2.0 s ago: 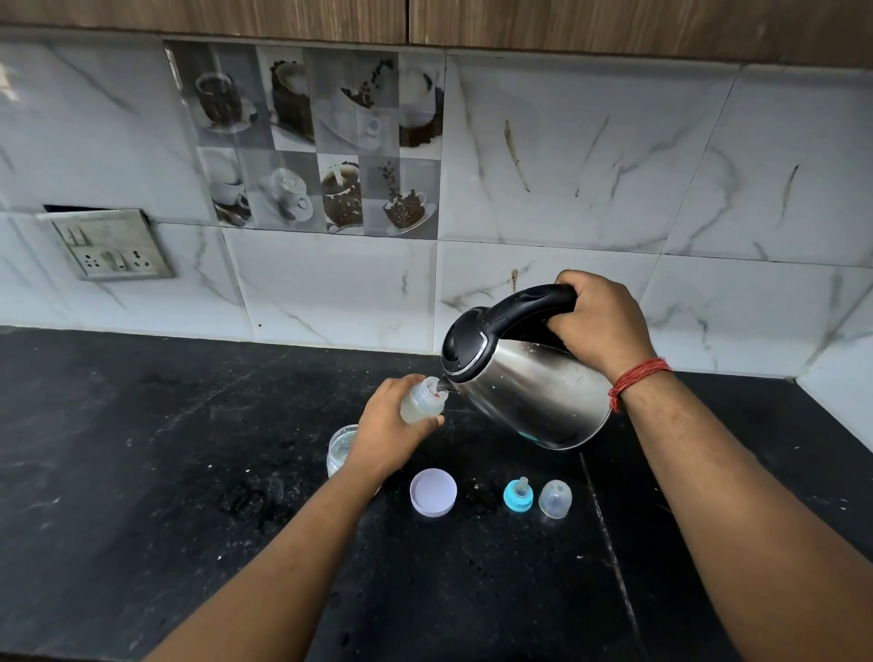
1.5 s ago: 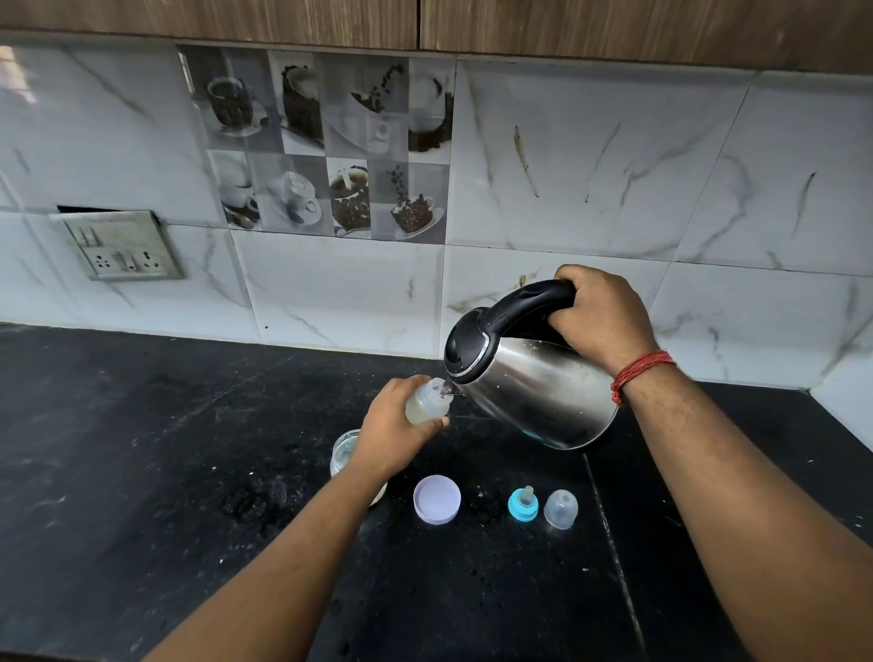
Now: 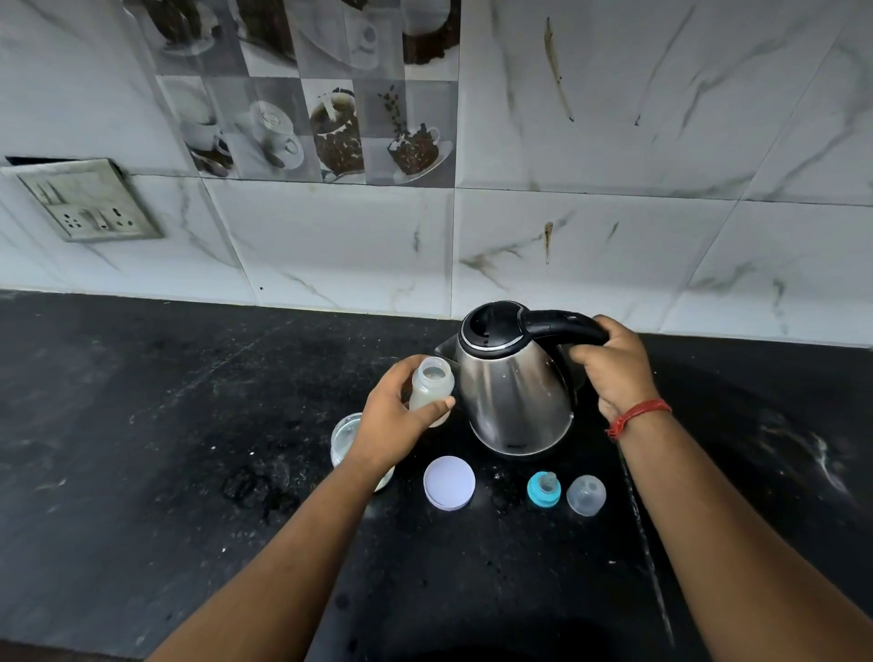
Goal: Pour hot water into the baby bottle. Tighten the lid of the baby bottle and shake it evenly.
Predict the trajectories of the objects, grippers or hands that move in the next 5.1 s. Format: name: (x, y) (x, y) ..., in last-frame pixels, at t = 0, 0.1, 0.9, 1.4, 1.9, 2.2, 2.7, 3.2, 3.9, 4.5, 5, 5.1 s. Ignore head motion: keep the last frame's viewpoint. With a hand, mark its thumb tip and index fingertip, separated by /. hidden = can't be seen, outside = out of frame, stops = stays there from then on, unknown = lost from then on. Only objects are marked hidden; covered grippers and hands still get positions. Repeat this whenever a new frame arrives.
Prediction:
translucent baby bottle: (431, 390) (431, 389) (431, 395) (440, 413) (441, 425) (447, 427) (458, 426) (462, 419) (468, 421) (473, 419) (479, 428) (491, 445)
blue screw ring with nipple: (544, 489) (544, 489) (544, 489) (544, 489) (539, 474) (525, 430) (475, 396) (477, 388) (480, 388) (477, 381) (485, 382) (497, 393)
left hand: (449, 402)/(436, 364) (448, 401)/(435, 363) (450, 405)/(435, 369) (458, 427)/(441, 387) (460, 440)/(445, 399) (467, 440)/(455, 397) (480, 436)/(466, 393) (483, 424)/(474, 380) (484, 427)/(477, 382) (490, 420)/(479, 376) (494, 427)/(489, 381) (502, 441)/(508, 399)
right hand: (568, 359)/(568, 338) (560, 363)/(559, 339) (562, 386)/(575, 358) (533, 473)/(539, 430) (534, 489)/(536, 444) (515, 449)/(522, 414) (473, 419)/(473, 374) (464, 409)/(477, 372) (458, 404)/(482, 349) (464, 407)/(474, 347) (467, 405)/(473, 349) (475, 420)/(459, 363)

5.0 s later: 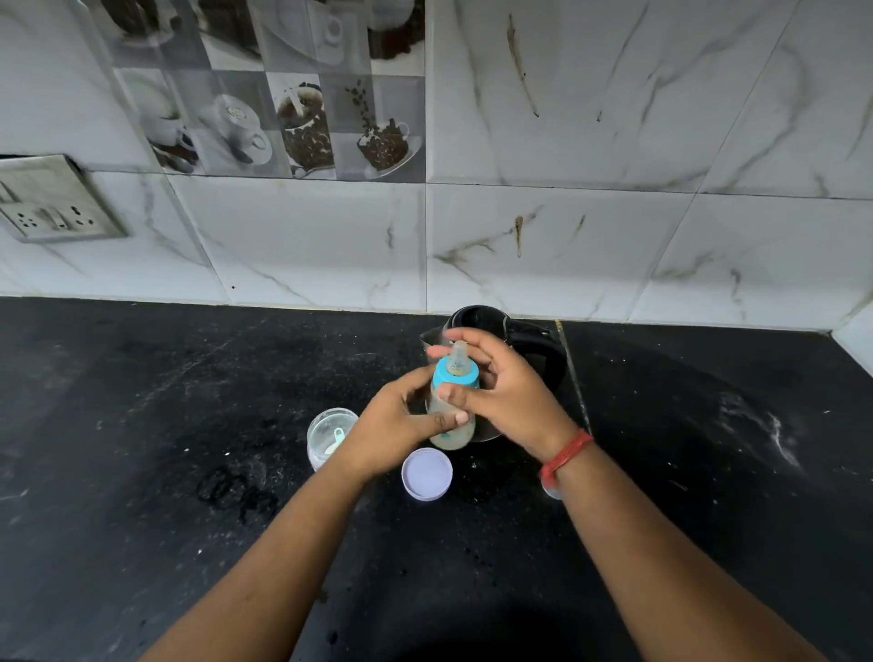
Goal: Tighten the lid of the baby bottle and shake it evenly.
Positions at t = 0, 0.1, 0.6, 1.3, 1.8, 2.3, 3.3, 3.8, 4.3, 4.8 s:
translucent baby bottle: (452, 416) (463, 432) (465, 409) (458, 383) (459, 423) (457, 378) (434, 433) (437, 435) (435, 424) (441, 399)
blue screw ring with nipple: (456, 371) (467, 380) (468, 357) (469, 334) (471, 352) (465, 332) (440, 409) (443, 410) (443, 404) (446, 379)
clear dome bottle cap: (557, 486) (557, 486) (557, 486) (557, 486) (557, 486) (557, 486) (557, 486) (537, 434) (457, 391) (454, 363)
left hand: (466, 415)/(461, 371) (473, 427)/(479, 387) (478, 405)/(473, 371) (489, 382)/(484, 353) (490, 434)/(496, 415) (486, 371)/(483, 355) (466, 437)/(442, 410) (466, 440)/(443, 411) (463, 433)/(444, 406) (465, 408)/(446, 383)
right hand: (439, 394)/(444, 340) (447, 407)/(430, 354) (429, 364)/(437, 351) (436, 351)/(438, 346) (436, 389)/(413, 380) (432, 353)/(436, 347) (528, 459)/(547, 445) (524, 438)/(530, 415) (452, 409)/(446, 366) (449, 381)/(450, 328)

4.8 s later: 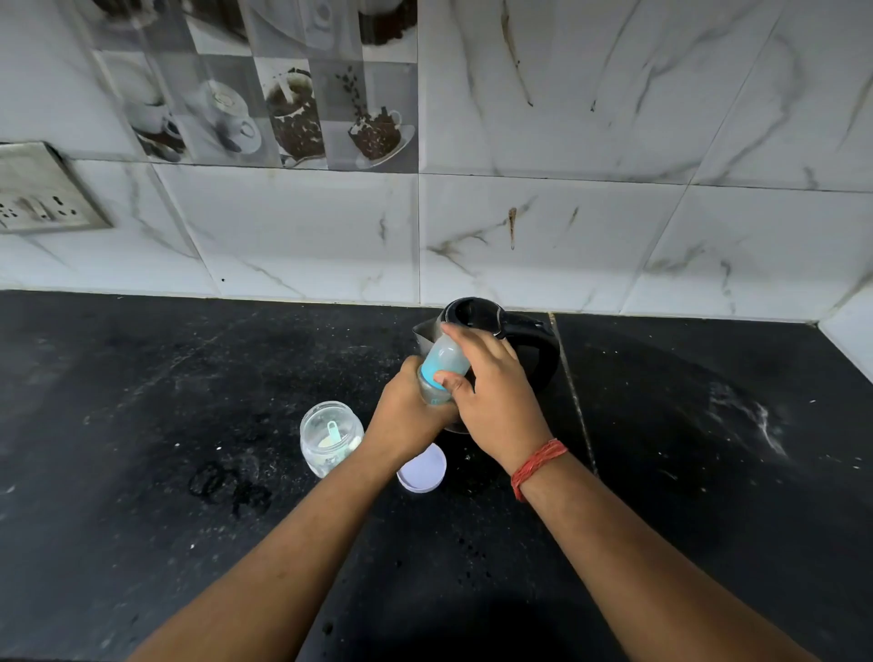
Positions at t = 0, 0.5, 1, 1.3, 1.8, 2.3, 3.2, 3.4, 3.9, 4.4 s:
translucent baby bottle: (435, 392) (459, 375) (484, 339) (484, 320) (505, 254) (496, 284) (514, 255) (515, 253) (514, 259) (532, 224)
blue screw ring with nipple: (439, 371) (470, 336) (507, 291) (511, 271) (561, 220) (530, 229) (566, 209) (571, 209) (558, 207) (596, 190)
clear dome bottle cap: (447, 355) (476, 311) (521, 267) (527, 247) (598, 203) (556, 200) (605, 183) (610, 183) (588, 180) (640, 167)
left hand: (459, 400)/(440, 376) (460, 389)/(453, 340) (429, 312)/(404, 263) (412, 295)/(384, 238) (408, 270)/(375, 208) (423, 244)/(390, 178) (437, 223)/(403, 149) (434, 224)/(399, 151) stops
right hand: (443, 373)/(444, 320) (446, 370)/(478, 277) (475, 316)/(516, 240) (482, 293)/(521, 224) (515, 241)/(578, 184) (506, 245)/(559, 177) (531, 224)/(590, 166) (534, 221)/(591, 167) (528, 219)/(584, 163) (551, 202)/(612, 153)

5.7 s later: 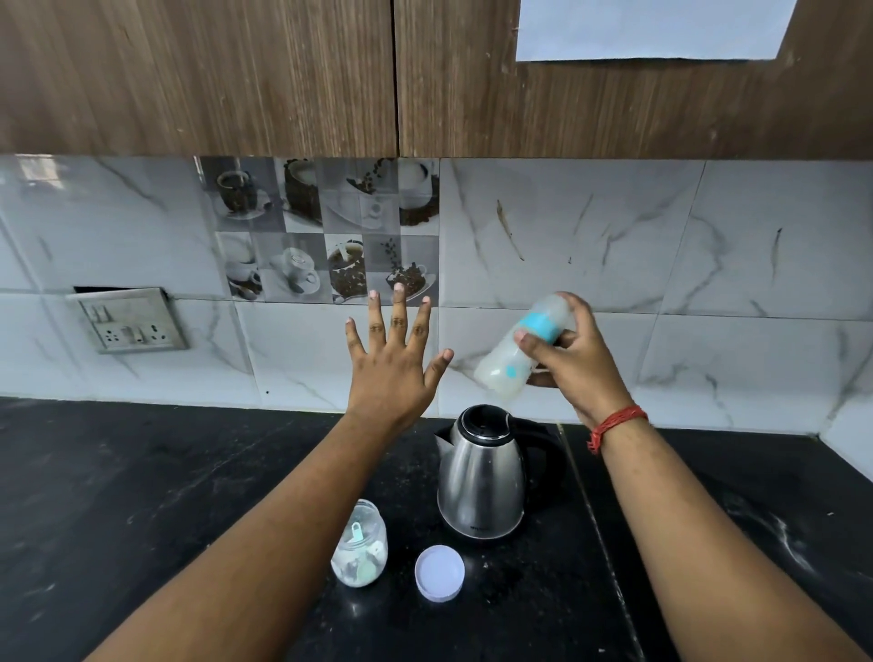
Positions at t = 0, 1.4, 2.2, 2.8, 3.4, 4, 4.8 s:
translucent baby bottle: (510, 366) (530, 334) (524, 344) (524, 355) (533, 343) (546, 321) (506, 349)
blue screw ring with nipple: (540, 328) (573, 308) (562, 311) (556, 318) (571, 313) (594, 304) (542, 313)
clear dome bottle cap: (554, 311) (594, 297) (581, 299) (572, 303) (590, 300) (618, 297) (558, 297)
right hand: (521, 330)/(557, 294) (543, 316)/(583, 284) (539, 315)/(576, 287) (540, 318)/(576, 289) (553, 309)/(591, 283) (561, 303)/(607, 280) (524, 316)/(564, 282)

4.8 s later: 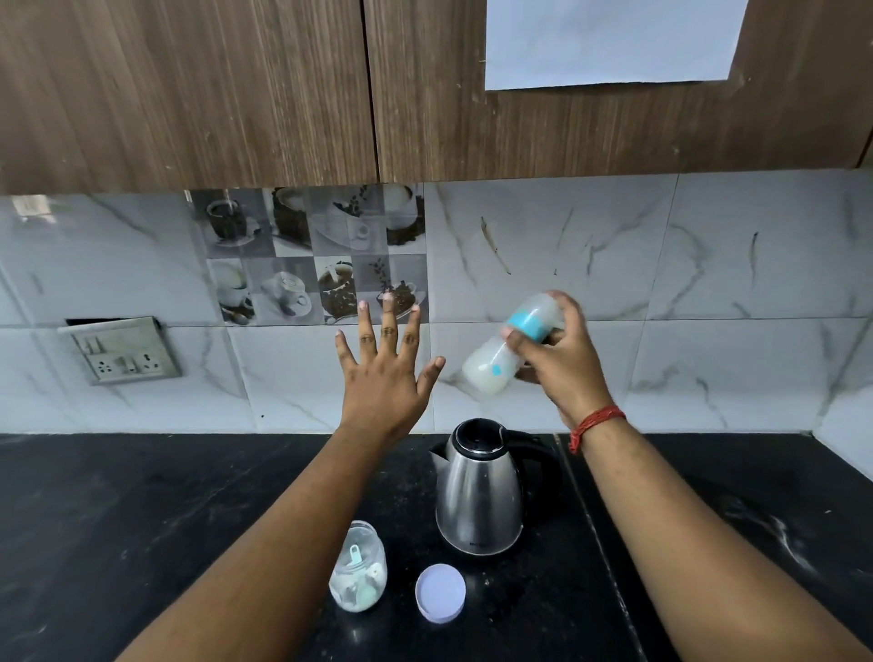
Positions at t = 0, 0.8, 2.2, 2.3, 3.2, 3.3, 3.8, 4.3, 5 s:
translucent baby bottle: (494, 363) (494, 374) (508, 346) (493, 371) (496, 370) (521, 329) (496, 372) (515, 341) (496, 357)
blue screw ring with nipple: (527, 326) (524, 336) (551, 318) (521, 329) (523, 331) (568, 309) (519, 331) (554, 317) (522, 320)
clear dome bottle cap: (542, 310) (540, 320) (571, 307) (534, 311) (536, 313) (591, 300) (530, 312) (573, 304) (536, 301)
left hand: (436, 354)/(410, 305) (439, 352)/(412, 302) (445, 351)/(420, 300) (446, 351)/(421, 299) (445, 340)/(419, 290) stops
right hand: (509, 330)/(547, 295) (510, 335)/(549, 303) (524, 322)/(566, 291) (505, 332)/(541, 294) (506, 333)/(546, 292) (533, 313)/(583, 284) (506, 333)/(545, 288) (519, 323)/(570, 286) (506, 327)/(545, 280)

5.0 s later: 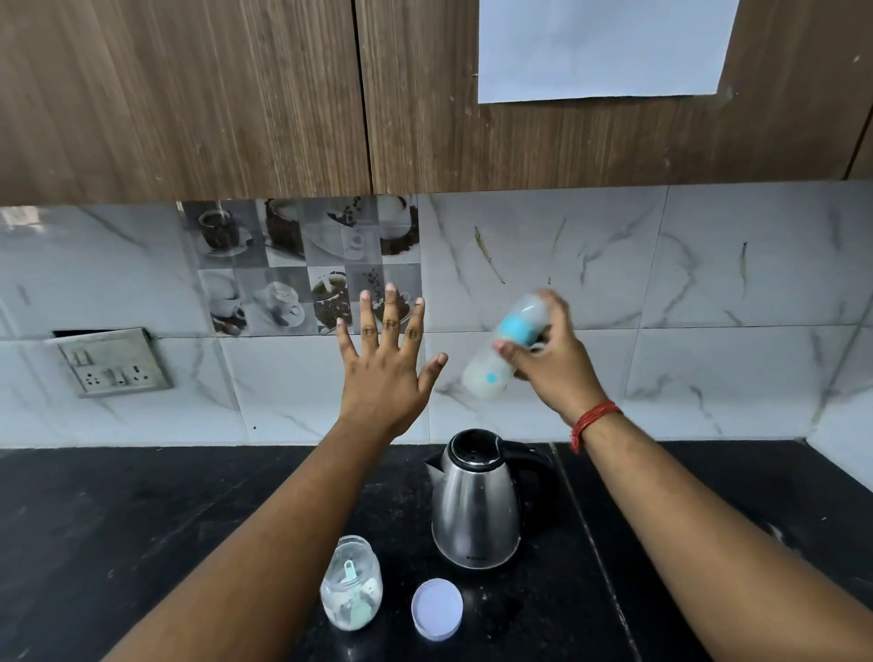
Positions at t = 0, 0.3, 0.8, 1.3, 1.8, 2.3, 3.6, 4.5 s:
translucent baby bottle: (491, 367) (495, 355) (508, 337) (492, 364) (495, 369) (510, 333) (504, 413) (534, 600)
blue screw ring with nipple: (517, 330) (525, 320) (548, 311) (516, 324) (512, 329) (551, 306) (522, 372) (537, 577)
clear dome bottle cap: (531, 311) (541, 302) (568, 299) (529, 306) (520, 309) (570, 293) (531, 355) (537, 560)
left hand: (439, 351)/(413, 298) (438, 352)/(412, 301) (440, 351)/(414, 300) (440, 350)/(415, 300) (439, 349)/(412, 298) (436, 346)/(409, 297) (453, 404)/(427, 356) (485, 598)/(457, 549)
right hand: (501, 338)/(540, 289) (507, 326)/(547, 283) (515, 321)/(560, 283) (502, 329)/(534, 285) (497, 333)/(526, 286) (517, 318)/(555, 280) (504, 383)/(526, 340) (524, 597)/(539, 532)

